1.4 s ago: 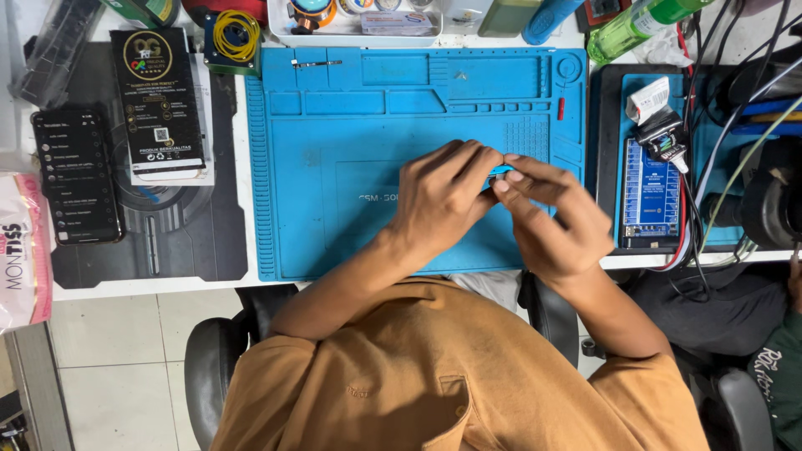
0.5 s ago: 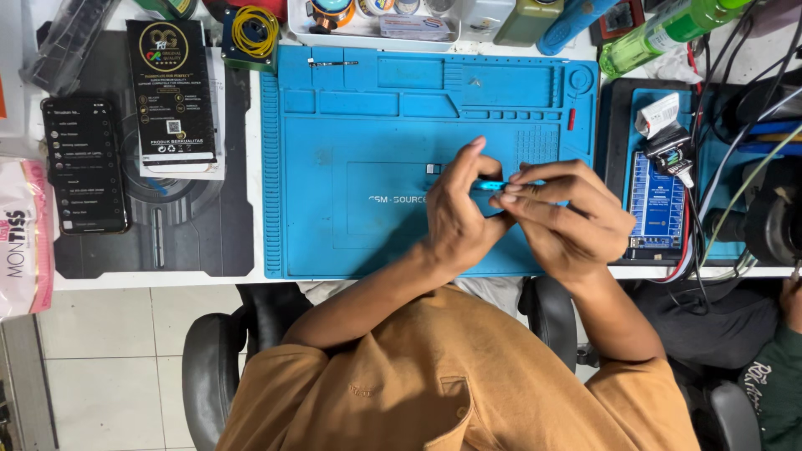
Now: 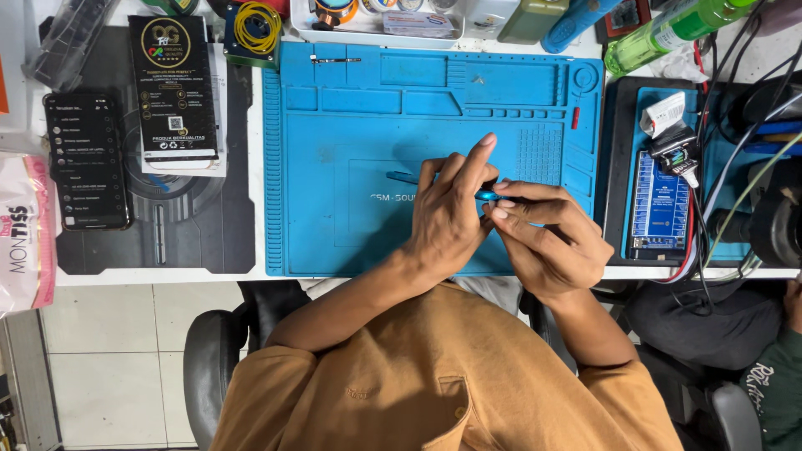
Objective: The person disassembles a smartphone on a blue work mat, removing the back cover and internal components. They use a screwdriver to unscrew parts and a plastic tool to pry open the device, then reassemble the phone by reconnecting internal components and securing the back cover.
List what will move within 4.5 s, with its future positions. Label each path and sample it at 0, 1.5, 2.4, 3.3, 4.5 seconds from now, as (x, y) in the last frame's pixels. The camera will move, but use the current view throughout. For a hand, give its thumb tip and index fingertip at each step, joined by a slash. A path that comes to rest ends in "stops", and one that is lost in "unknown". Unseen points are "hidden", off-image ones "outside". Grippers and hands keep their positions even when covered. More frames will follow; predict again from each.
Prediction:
smartphone body with battery: (451, 188) (461, 175) (442, 190) stops
blue phone back cover: (451, 187) (461, 171) (445, 187) stops
small gray pry pick: (504, 203) hidden hidden hidden (508, 187)
left hand: (495, 192)/(486, 139) (512, 199)/(519, 149) (464, 198)/(471, 179) (473, 192)/(471, 172) (472, 195)/(471, 177)
right hand: (487, 209)/(499, 209) (526, 186)/(533, 182) (526, 185)/(530, 177) (523, 182)/(523, 171) (523, 190)/(518, 189)

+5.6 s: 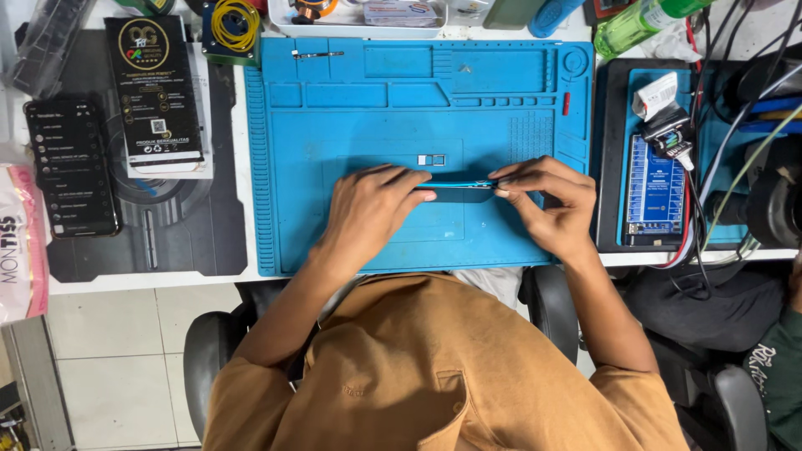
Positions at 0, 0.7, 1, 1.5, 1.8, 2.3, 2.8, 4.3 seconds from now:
smartphone body with battery: (432, 188) (417, 193) (411, 194) (410, 194) (409, 195) (410, 196) (411, 195) (406, 189)
blue phone back cover: (432, 184) (419, 189) (415, 190) (413, 189) (412, 190) (413, 190) (414, 191) (405, 185)
small gray pry pick: (493, 184) (476, 187) hidden hidden hidden hidden hidden hidden
right hand: (500, 188)/(504, 188) (469, 194)/(475, 195) (452, 193)/(458, 195) (460, 192)/(457, 192) (456, 198)/(457, 199) (438, 200)/(435, 197) (426, 201)/(428, 197) (432, 189)/(443, 191)

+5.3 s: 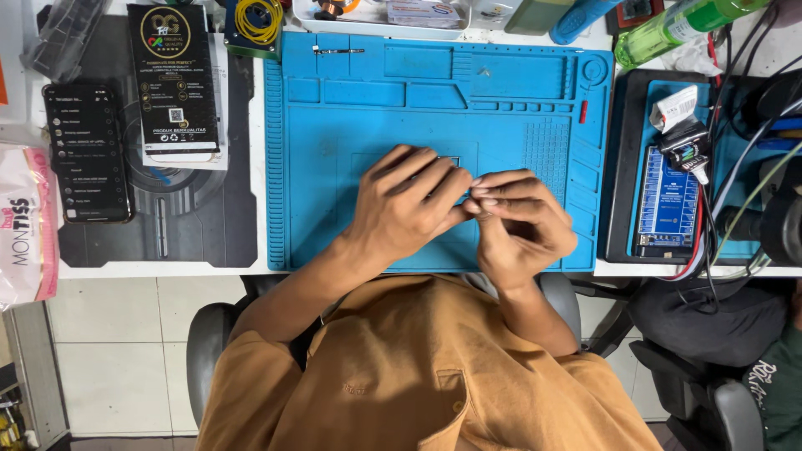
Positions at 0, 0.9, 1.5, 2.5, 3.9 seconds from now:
smartphone body with battery: (461, 194) (464, 180) (465, 169) (466, 167) (461, 182)
blue phone back cover: (471, 188) (469, 175) (468, 166) (468, 165) (462, 177)
left hand: (468, 197)/(456, 182) (500, 191)/(491, 186) (503, 176)/(491, 138) (494, 177)/(486, 152) (508, 182)/(412, 136)
right hand: (476, 193)/(490, 204) (497, 204)/(510, 207) (519, 161)/(527, 142) (513, 174)/(528, 180) (494, 185)/(504, 193)

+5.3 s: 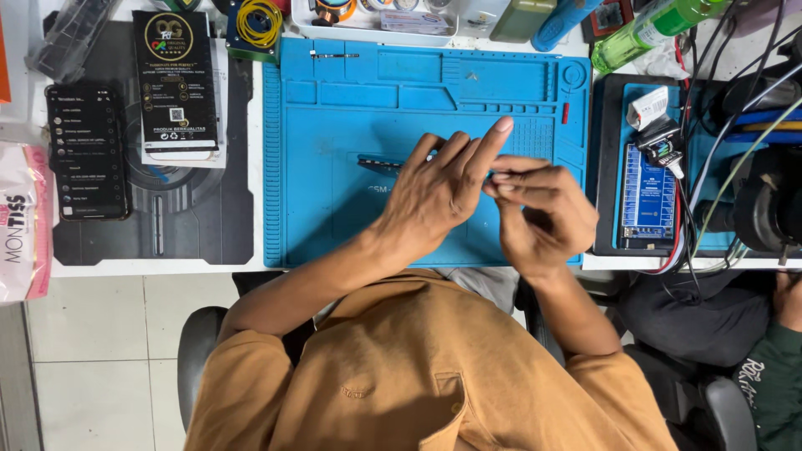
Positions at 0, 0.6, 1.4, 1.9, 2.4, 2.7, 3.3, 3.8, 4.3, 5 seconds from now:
smartphone body with battery: (420, 170) (426, 177) (452, 174) (446, 170) (444, 173) (442, 175) (448, 186) (434, 208) stops
blue phone back cover: (420, 165) (426, 172) (452, 163) (449, 156) (446, 161) (444, 164) (449, 166) (422, 141) stops
small gray pry pick: hidden hidden (513, 173) (533, 170) (530, 172) (529, 175) (540, 164) (526, 162) (513, 160) (507, 150)
left hand: (476, 174)/(500, 119) (471, 175)/(495, 131) (444, 192)/(454, 120) (410, 183)/(394, 148) (402, 183)/(386, 156) (406, 190)/(386, 163) (399, 196)/(388, 178) (388, 242)/(389, 235) (380, 239)/(399, 234) (440, 243)/(447, 175)
right hand: (494, 174)/(511, 188) (498, 181)/(510, 191) (508, 174)/(521, 178) (518, 169)/(533, 165) (514, 172)/(527, 165) (514, 175)/(526, 168) (518, 162)/(529, 157) (476, 111)/(482, 105) (501, 162)/(505, 150) (507, 154)/(509, 141)

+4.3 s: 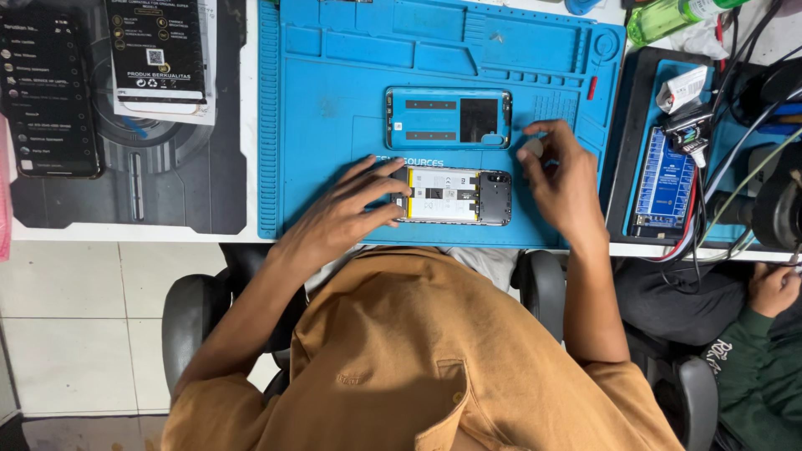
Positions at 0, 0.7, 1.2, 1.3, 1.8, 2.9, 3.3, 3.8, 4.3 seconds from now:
smartphone body with battery: (450, 197) (453, 197) (456, 193) (456, 182) (424, 177) (444, 180) (442, 173) stops
blue phone back cover: (447, 119) (447, 119) (447, 119) (447, 119) (447, 119) (444, 94) (434, 95) (442, 94) (448, 94)
small gray pry pick: (533, 149) (527, 137) (540, 130) (540, 130) (540, 130) (540, 130) (540, 130) (540, 130) hidden
left hand: (385, 221)/(406, 217) (447, 230)/(465, 159) (453, 227)/(458, 166) (461, 214)/(454, 148) (415, 212)/(380, 135) (370, 121)/(382, 101) (356, 121)/(369, 113) (391, 169)/(389, 97) (396, 207)/(398, 118)
right hand: (522, 151)/(528, 138) (529, 142)/(534, 128) (538, 165)/(543, 140) (525, 175)/(536, 142) (442, 222)/(453, 147) (465, 216)/(463, 151) (463, 211)/(458, 144) (466, 205)/(475, 135) (488, 141)/(485, 109)

